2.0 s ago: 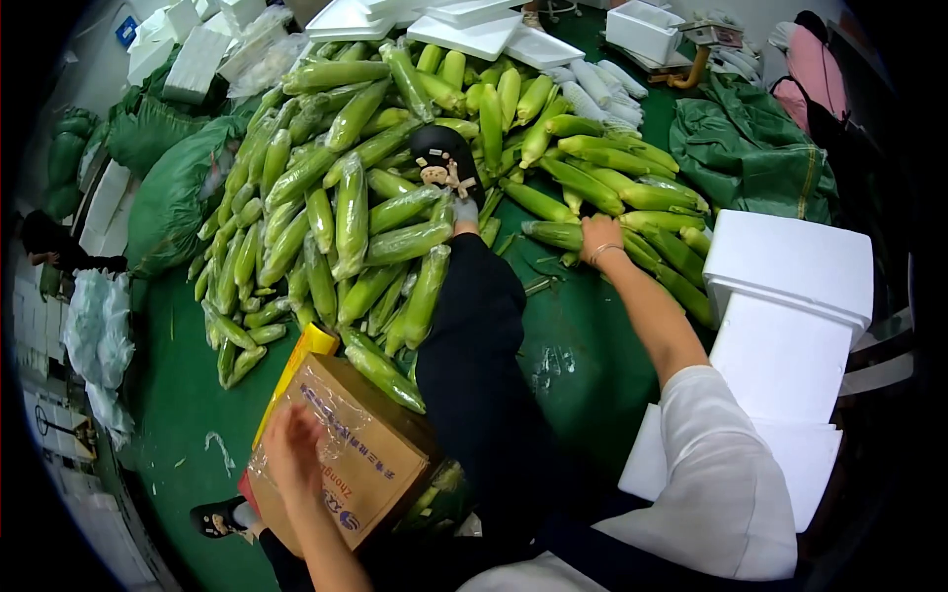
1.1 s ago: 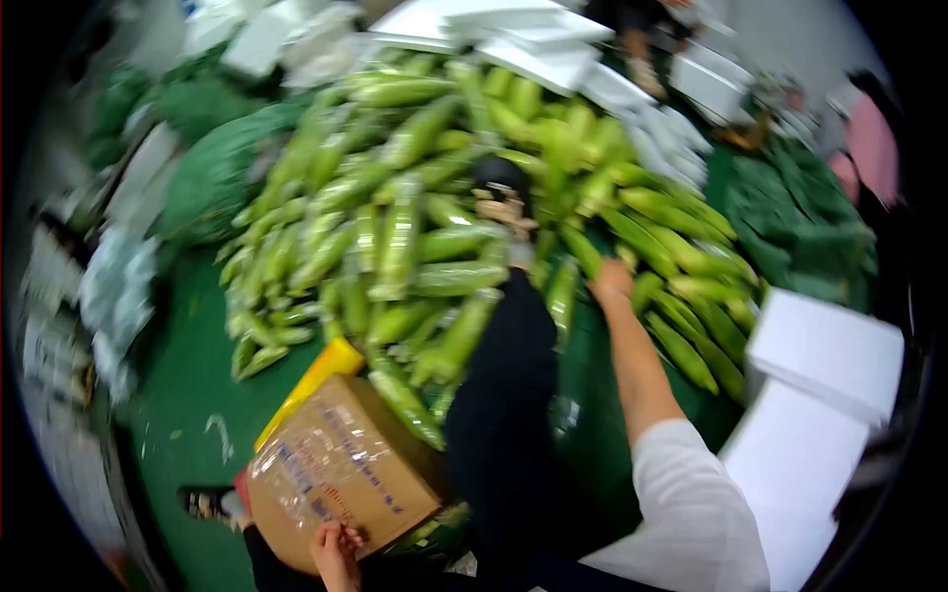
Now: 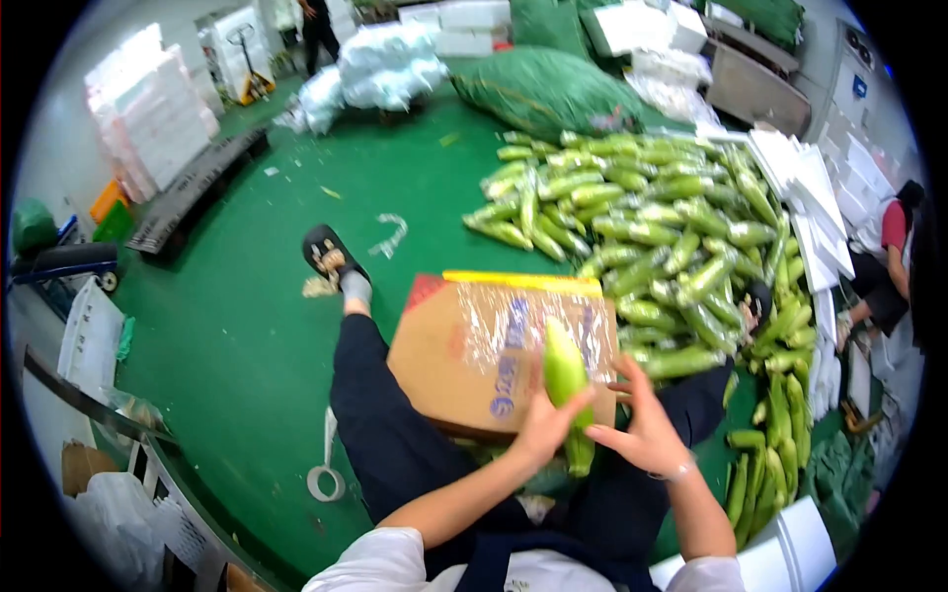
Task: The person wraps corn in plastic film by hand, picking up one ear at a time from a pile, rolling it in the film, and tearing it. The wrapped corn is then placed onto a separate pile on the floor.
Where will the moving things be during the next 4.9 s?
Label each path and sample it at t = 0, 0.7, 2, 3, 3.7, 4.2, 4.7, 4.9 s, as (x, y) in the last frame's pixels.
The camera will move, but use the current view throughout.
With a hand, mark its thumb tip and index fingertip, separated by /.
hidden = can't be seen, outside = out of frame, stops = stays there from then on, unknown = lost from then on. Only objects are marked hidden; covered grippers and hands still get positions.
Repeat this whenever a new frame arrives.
green ear of corn: (567, 392) (522, 338) (534, 368) (621, 445) (707, 277) stops
green ear of corn: (736, 488) (736, 488) (736, 488) (736, 488) (738, 493) (613, 275) (511, 351) (546, 341)
left hand: (589, 394)/(581, 370) (463, 338)/(463, 354) (527, 369)/(525, 335) (732, 416)/(725, 406) (698, 326)/(697, 315) (483, 372)/(445, 352) (486, 329)/(490, 339) (532, 350)/(521, 326)
right hand: (590, 430)/(620, 360) (549, 357)/(541, 318) (516, 332)/(513, 337) (704, 435)/(696, 440) (743, 494)/(722, 507) (627, 314)/(641, 275) (525, 374)/(516, 338) (561, 365)/(569, 342)

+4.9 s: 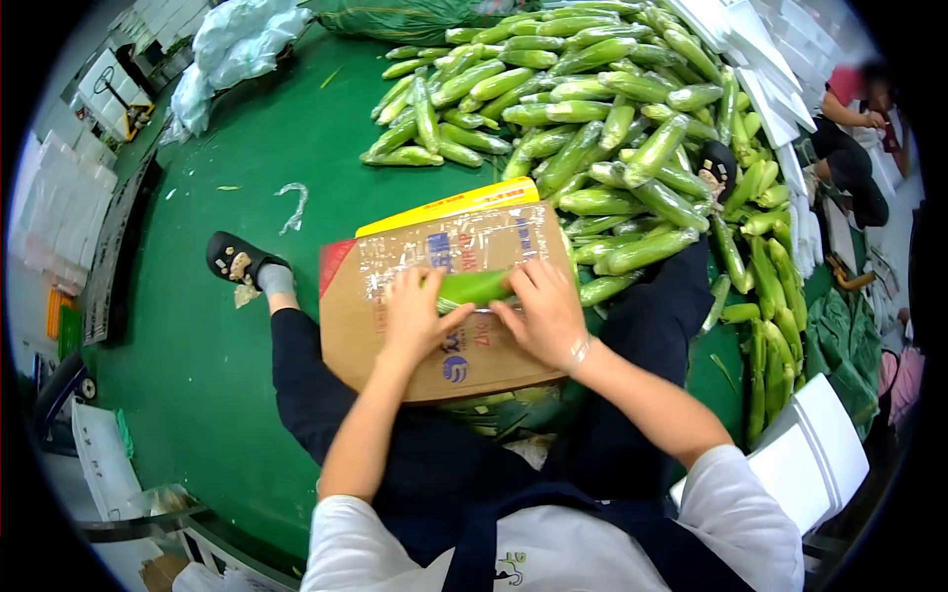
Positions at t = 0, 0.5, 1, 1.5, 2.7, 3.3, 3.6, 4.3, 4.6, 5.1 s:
stack of white foam boxes: (807, 459) (807, 459) (807, 459) (807, 459) (756, 489) (902, 358) (833, 225) stops
green ear of corn: (474, 289) (485, 359) (482, 303) (574, 470) hidden hidden hidden hidden hidden hidden
left hand: (463, 301)/(441, 275) (471, 378)/(456, 335) (473, 324)/(444, 298) (503, 466)/(501, 460) (757, 415)/(746, 399) (897, 320)/(880, 296) (832, 287)/(829, 273) (391, 386)/(390, 391) (384, 380)/(382, 383) (346, 405)/(345, 410)
right hand: (503, 311)/(503, 282) (511, 338)/(517, 320) (446, 284)/(441, 279) (555, 426)/(554, 423) (754, 571)/(739, 563) unknown

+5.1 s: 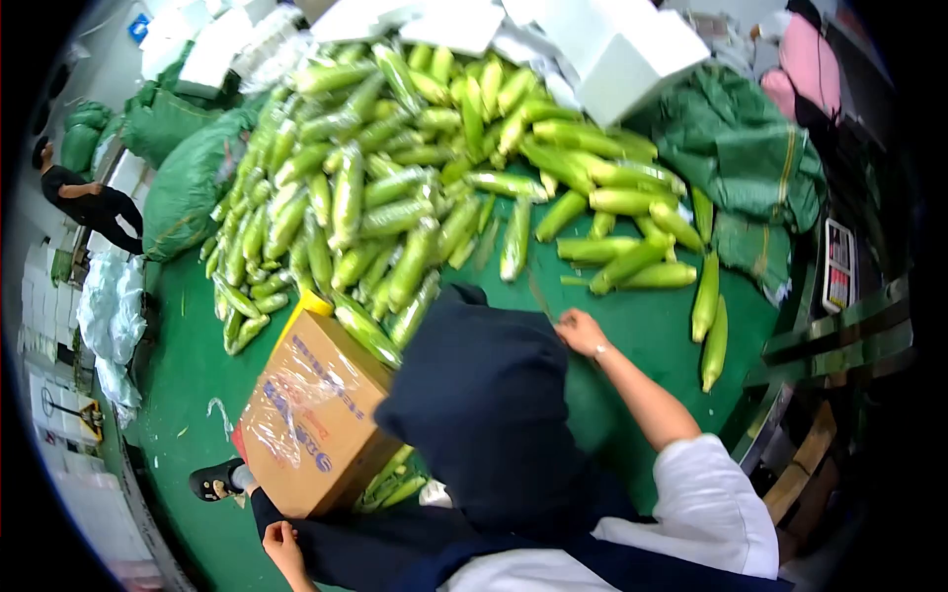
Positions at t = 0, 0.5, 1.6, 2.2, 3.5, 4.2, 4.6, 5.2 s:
brown cardboard box: (318, 414) (318, 414) (318, 414) (350, 408) (346, 424) (372, 440) (351, 444) (351, 444)
yellow roll of plastic film: (289, 329) (289, 329) (289, 329) (289, 342) (292, 365) (314, 396) stops
green ear of corn: hidden (439, 377) (459, 301) stops
film-wrapped ear of corn: (507, 185) (507, 185) (469, 172) (481, 189) stops
left hand: (283, 522)/(287, 526) (470, 404)/(457, 385) (324, 350)/(322, 341) (241, 391)/(243, 397) (246, 398)/(252, 412) (277, 437)/(282, 449) (254, 454)/(234, 453) (494, 523)/(497, 527)
right hand: (556, 328)/(561, 322) (533, 326)/(537, 330) (464, 195)/(478, 171) (443, 328)/(446, 315) (301, 319)/(312, 326) (346, 329)/(359, 319) (579, 390)/(597, 388) (582, 437)/(589, 437)

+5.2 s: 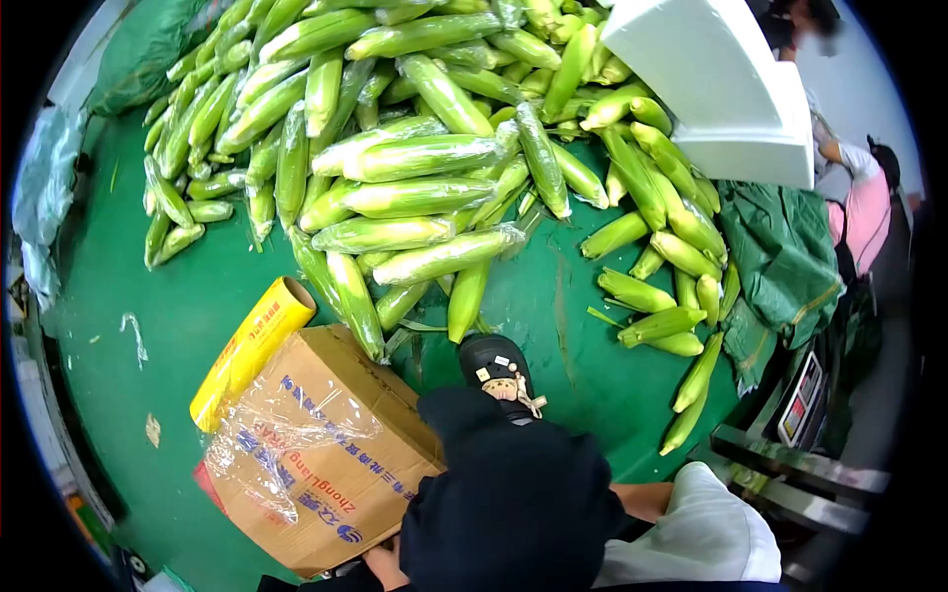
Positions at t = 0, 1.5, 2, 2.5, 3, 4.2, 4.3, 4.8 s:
brown cardboard box: (318, 451) (321, 451) (361, 473) stops
yellow roll of plastic film: (252, 352) (244, 352) (286, 397) (274, 381) stops
green ear of corn: (468, 296) (468, 296) (467, 298) (465, 300) (258, 227) (385, 484) (419, 490) (358, 476)
left hand: (453, 548)/(452, 549) (241, 524)/(244, 531) (316, 556)/(324, 556) (361, 537)/(328, 552) (330, 535)/(328, 542) (399, 542)/(354, 539) (424, 549)/(382, 545) (364, 510)/(322, 513)
right hand: (555, 481)/(557, 477) (281, 298)/(295, 284) (306, 339)/(320, 329) (498, 301)/(472, 292) (345, 404)/(292, 330) (409, 464)/(409, 457) (401, 482)/(403, 470) (315, 521)/(327, 498)

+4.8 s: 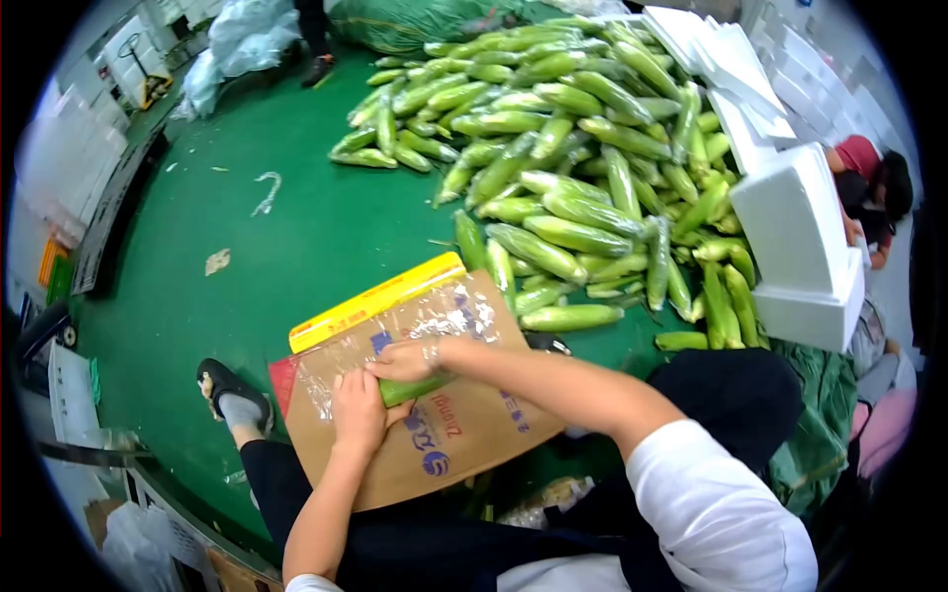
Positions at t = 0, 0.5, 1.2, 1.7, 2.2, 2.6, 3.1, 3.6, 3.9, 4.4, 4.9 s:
green ear of corn: (412, 386) (571, 517) (596, 316) hidden hidden hidden hidden hidden hidden hidden hidden
green ear of corn: hidden hidden hidden (734, 404) (706, 343) (349, 357) (407, 405) (452, 407) (423, 407) (475, 428) (521, 417)
left hand: (413, 398)/(380, 375) (546, 527)/(544, 537) (606, 276)/(592, 272) (501, 343)/(507, 339) (372, 427)/(355, 420) (358, 409)/(335, 415) (373, 401)/(367, 390) (435, 444)/(408, 418) (423, 423)/(381, 389) (484, 441)/(466, 447) (530, 466)/(520, 446)
right hand: (372, 374)/(386, 374) (451, 449)/(427, 418) (618, 323)/(604, 360) (732, 406)/(743, 392) (692, 382)/(703, 359) (392, 375)/(372, 334) (427, 415)/(405, 383) (494, 341)/(491, 339) (445, 377)/(436, 351) (433, 412)/(407, 386) (534, 357)/(526, 365)

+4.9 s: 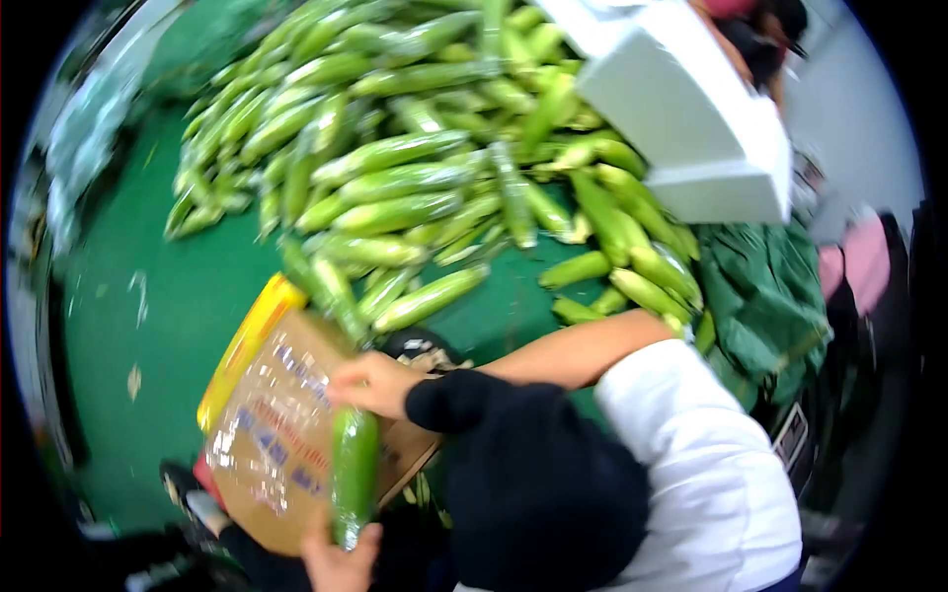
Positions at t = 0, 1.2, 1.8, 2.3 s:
green ear of corn: hidden (290, 314) (243, 451) (250, 453)
left hand: (376, 523)/(357, 506) (271, 507)/(248, 517) (234, 517)/(251, 524) (221, 524)/(238, 530)
right hand: (341, 404)/(345, 409) (327, 354)/(300, 291) (266, 452)/(229, 433) (271, 451)/(231, 434)

